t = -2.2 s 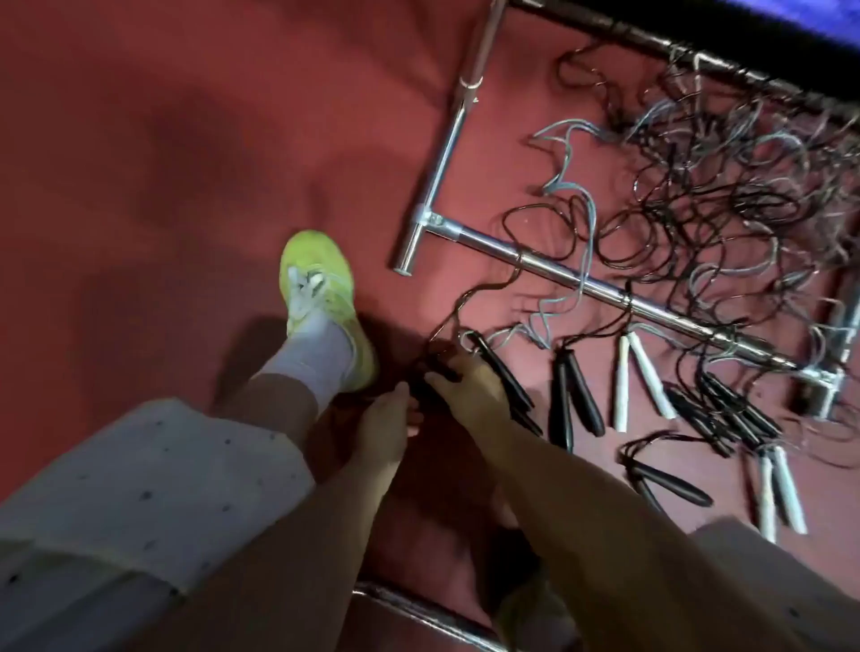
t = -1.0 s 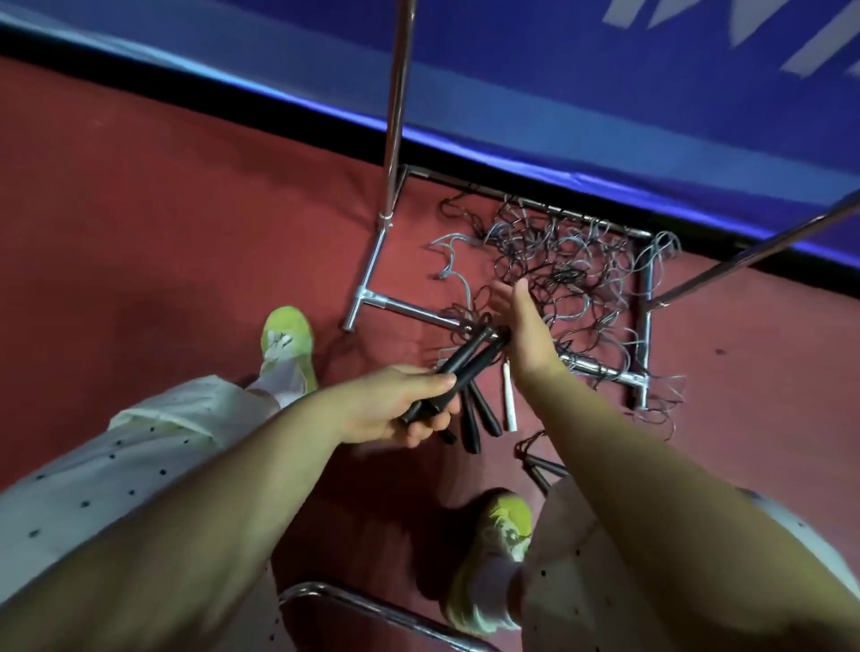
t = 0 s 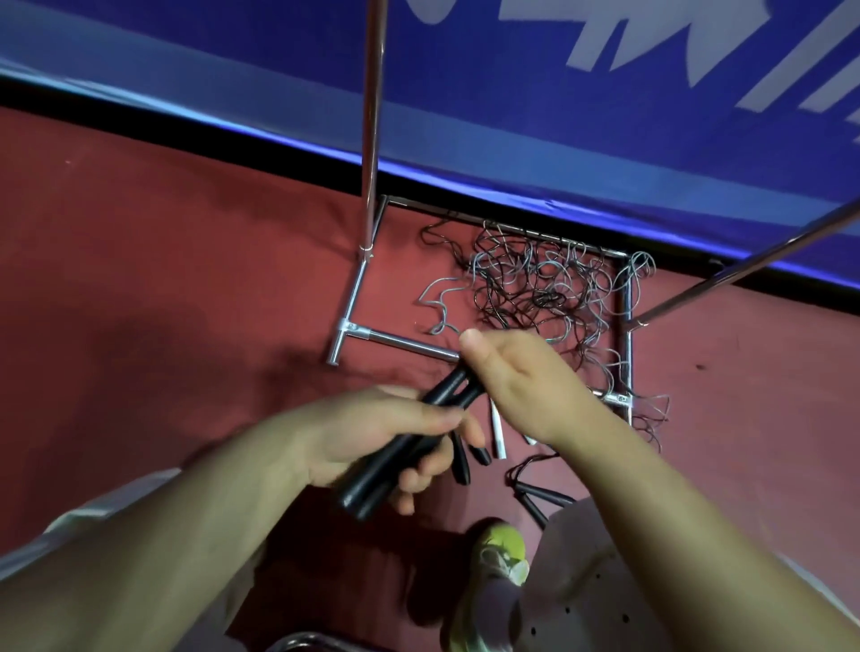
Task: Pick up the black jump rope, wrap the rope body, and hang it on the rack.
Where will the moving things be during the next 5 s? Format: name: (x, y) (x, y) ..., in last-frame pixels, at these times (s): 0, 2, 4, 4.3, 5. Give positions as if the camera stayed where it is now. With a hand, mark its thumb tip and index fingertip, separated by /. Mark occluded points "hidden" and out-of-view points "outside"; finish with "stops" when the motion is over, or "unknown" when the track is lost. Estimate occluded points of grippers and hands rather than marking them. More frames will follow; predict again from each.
black jump rope: (414, 437) (386, 365) (442, 428) (435, 386) (409, 347)
left hand: (470, 447)/(463, 452) (419, 351)/(451, 354) unknown
right hand: (455, 334)/(487, 388) (441, 313)/(422, 333) (440, 398)/(457, 376) (428, 338)/(463, 357) (460, 300)/(463, 340)

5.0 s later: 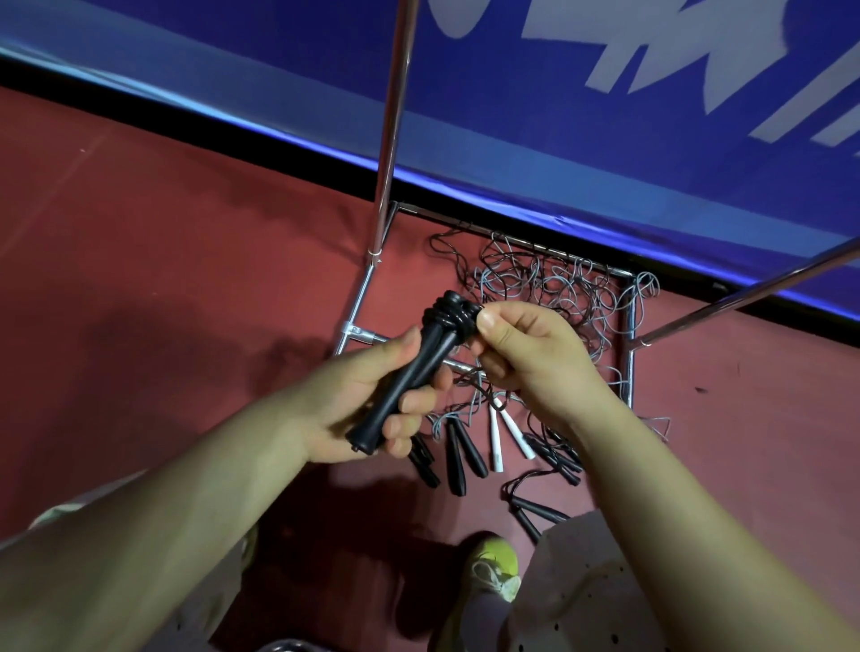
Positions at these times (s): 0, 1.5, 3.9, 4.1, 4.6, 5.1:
black jump rope: (425, 356) (441, 323) (406, 302) (414, 306) (437, 338) (435, 356)
left hand: (436, 339)/(456, 392) (421, 324)/(426, 382) (396, 294)/(392, 357) (401, 306)/(391, 349) (437, 364)/(420, 338) (436, 368)/(414, 360)
right hand: (476, 311)/(477, 351) (459, 304)/(484, 373) (466, 314)/(441, 370) (475, 299)/(431, 361) (452, 313)/(468, 381) (440, 322)/(463, 377)

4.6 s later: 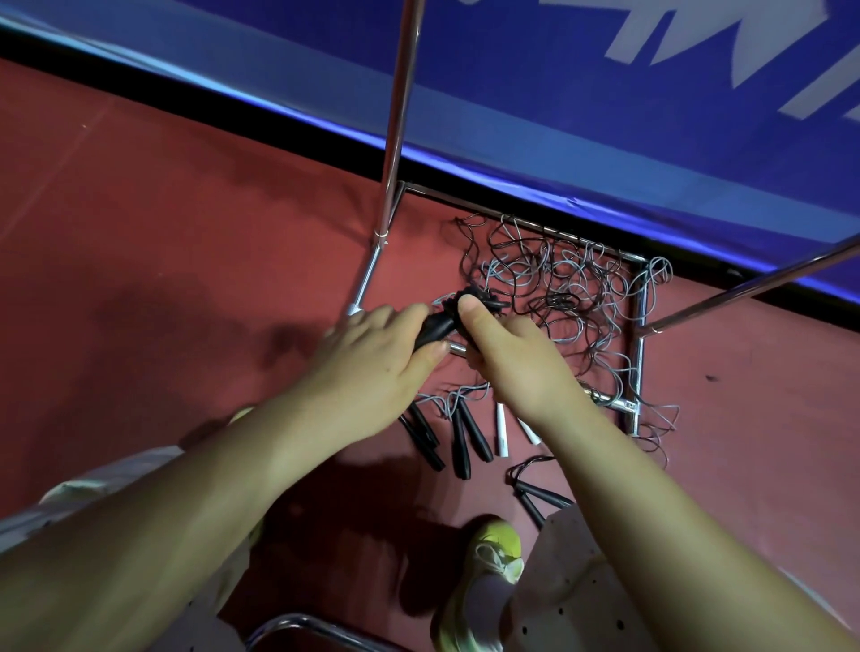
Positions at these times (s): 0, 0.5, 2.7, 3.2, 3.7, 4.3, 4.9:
black jump rope: (446, 320) (444, 339) hidden hidden (425, 261) (403, 221) (441, 279)
left hand: (447, 347)/(428, 320) (445, 352)/(422, 343) unknown

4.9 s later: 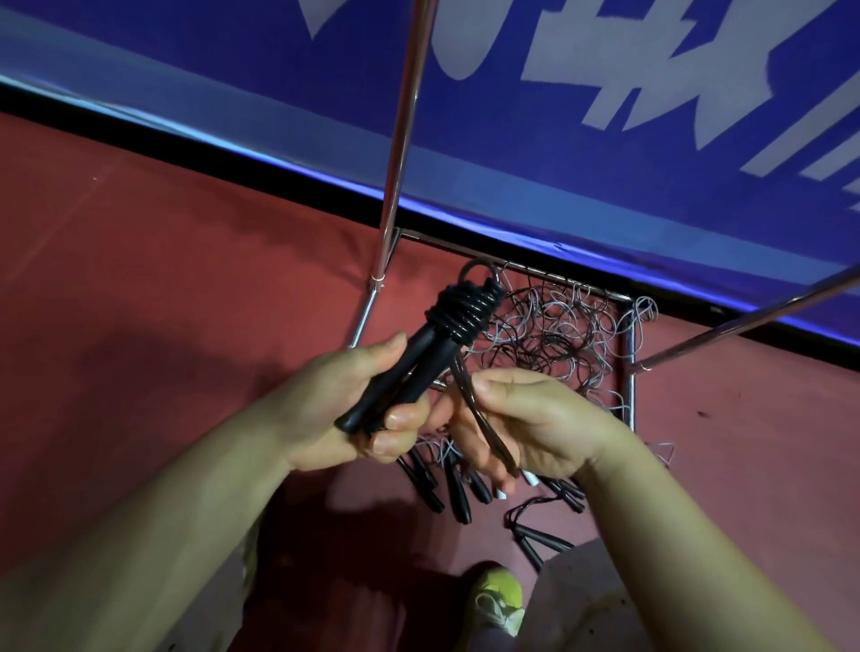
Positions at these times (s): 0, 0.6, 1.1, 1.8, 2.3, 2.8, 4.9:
black jump rope: (441, 340) (439, 334) (447, 363) (447, 351) (427, 319) (430, 339) (415, 330)
left hand: (421, 333)/(460, 366) (417, 349)/(443, 344) unknown
right hand: (458, 382)/(425, 419) (446, 336)/(434, 398) (456, 336)/(445, 387) (458, 344)/(438, 397) (443, 380)/(457, 416) (438, 366)/(451, 414) (432, 373)/(442, 409)

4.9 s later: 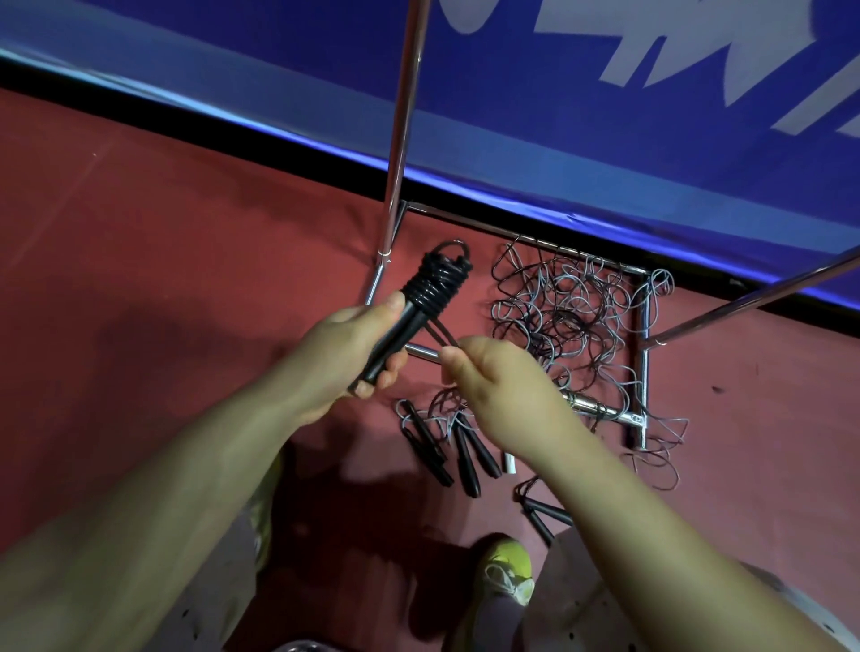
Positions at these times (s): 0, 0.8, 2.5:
black jump rope: (422, 301) (449, 340) (416, 269)
left hand: (408, 290)/(419, 333) (439, 333)/(453, 413) (390, 267)/(465, 313)
right hand: (440, 346)/(451, 383) (457, 321)/(451, 400) (457, 423)/(427, 437)

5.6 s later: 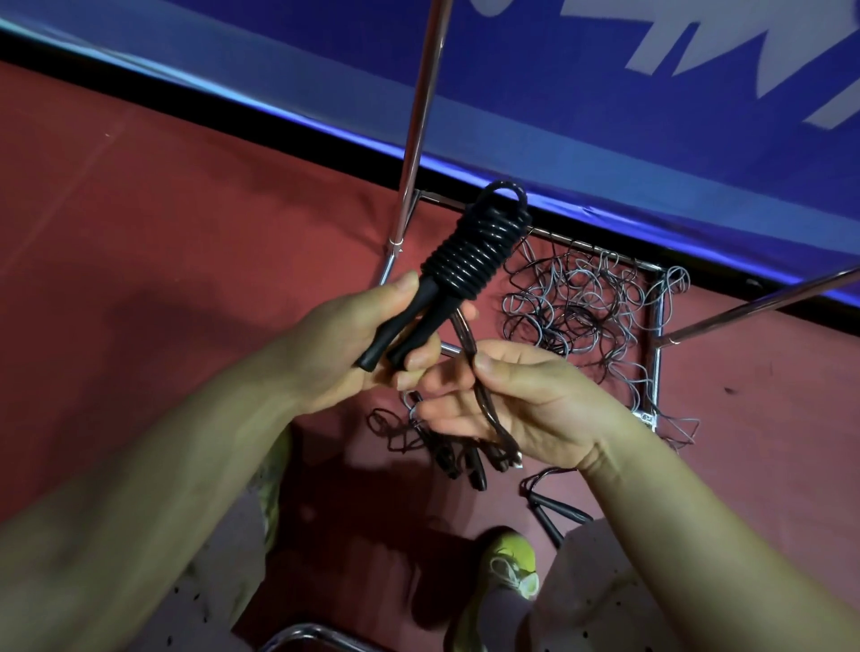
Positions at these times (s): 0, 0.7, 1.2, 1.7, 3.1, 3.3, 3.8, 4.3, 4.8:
black jump rope: (453, 278) (463, 321) (468, 323) (473, 324) (463, 339) (462, 340) (488, 326) (495, 339) (474, 334)
left hand: (418, 270)/(474, 321) (448, 353)/(445, 340) unknown
right hand: (462, 367)/(454, 386) (460, 325)/(476, 389) unknown

